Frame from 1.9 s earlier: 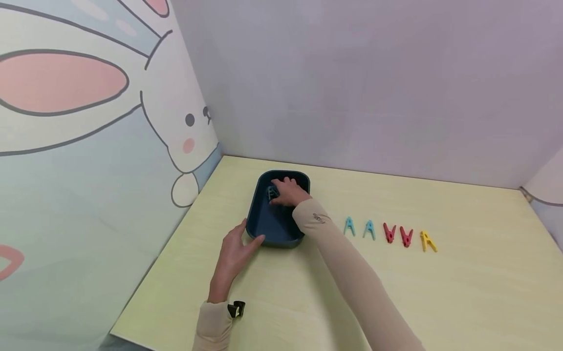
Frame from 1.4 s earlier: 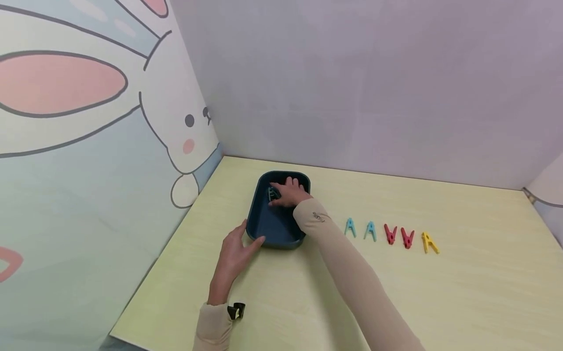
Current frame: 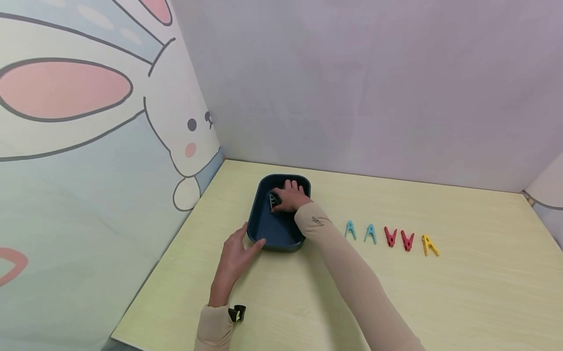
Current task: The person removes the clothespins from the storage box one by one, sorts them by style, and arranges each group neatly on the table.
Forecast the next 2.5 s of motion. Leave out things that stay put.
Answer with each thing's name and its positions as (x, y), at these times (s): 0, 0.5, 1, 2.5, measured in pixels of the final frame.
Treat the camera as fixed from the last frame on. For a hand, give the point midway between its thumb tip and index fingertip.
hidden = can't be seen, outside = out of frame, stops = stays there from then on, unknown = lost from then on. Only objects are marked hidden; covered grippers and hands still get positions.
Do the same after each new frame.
large dark green clothespin: (274, 201) (274, 202) (275, 200) (311, 201)
right hand: (270, 202) (269, 202) (271, 202) (308, 203)

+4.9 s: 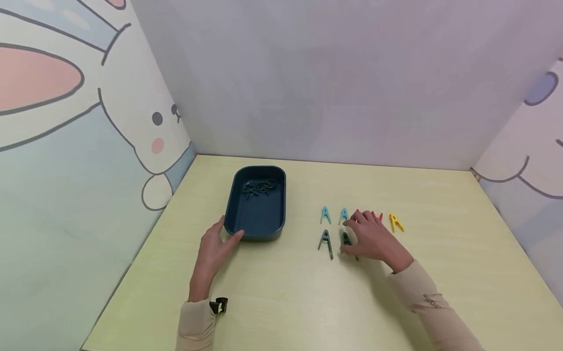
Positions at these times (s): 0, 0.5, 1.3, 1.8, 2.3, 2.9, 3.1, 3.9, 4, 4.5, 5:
right hand: (345, 239) (314, 204) (271, 187) (270, 191) (271, 192) stops

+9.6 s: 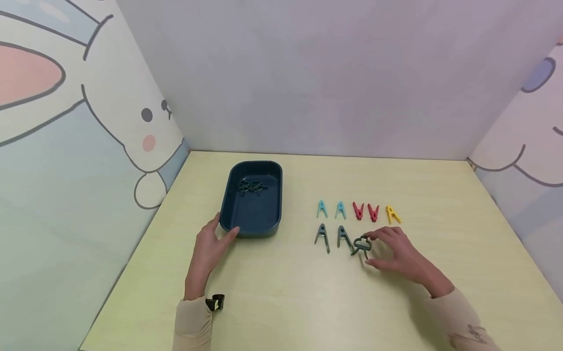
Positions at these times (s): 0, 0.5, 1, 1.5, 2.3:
dark green cloud-shaped clip: (362, 246) (330, 270) (321, 272) stops
right hand: (368, 254) (336, 276) (327, 279) (326, 277) unknown

